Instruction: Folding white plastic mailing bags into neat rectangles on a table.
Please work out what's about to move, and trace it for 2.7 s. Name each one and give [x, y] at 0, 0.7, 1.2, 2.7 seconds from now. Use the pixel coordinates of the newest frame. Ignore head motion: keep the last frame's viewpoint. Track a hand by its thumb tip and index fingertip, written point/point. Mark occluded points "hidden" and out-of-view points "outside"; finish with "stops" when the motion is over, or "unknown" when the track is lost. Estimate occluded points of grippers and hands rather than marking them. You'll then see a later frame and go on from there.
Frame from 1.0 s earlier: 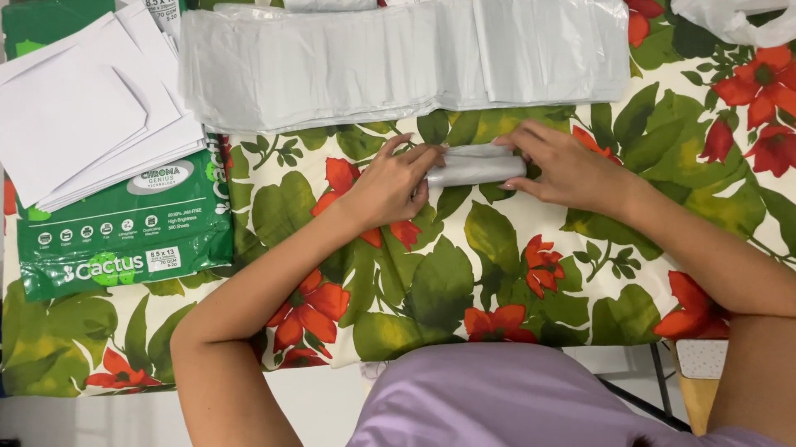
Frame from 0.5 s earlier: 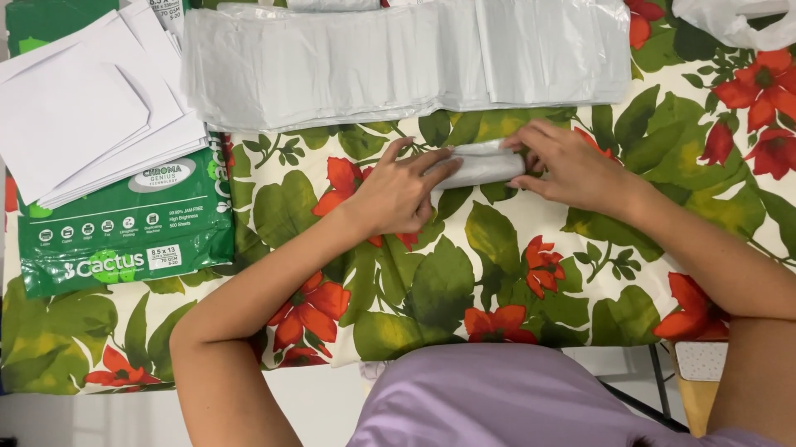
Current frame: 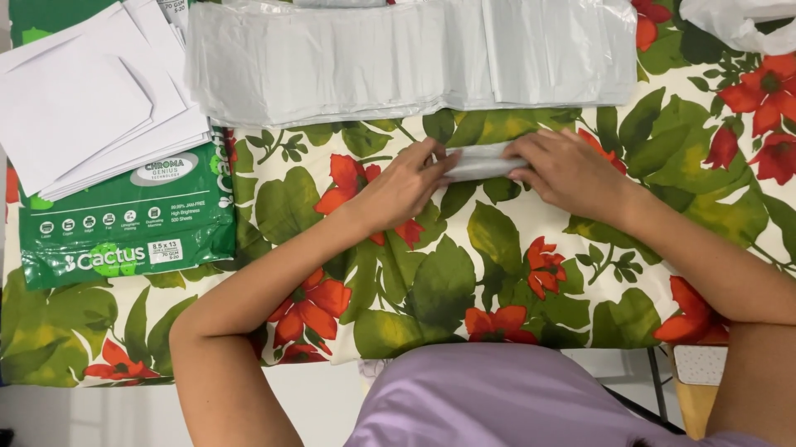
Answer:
folded white plastic bag: [480, 163] [470, 163] [470, 180] [673, 99]
left hand: [449, 183]/[459, 162] [447, 184]/[462, 155] [451, 189]/[469, 161] [445, 186]/[448, 186]
right hand: [509, 175]/[508, 160] [495, 170]/[484, 154] [492, 183]/[471, 157] [651, 154]/[663, 80]

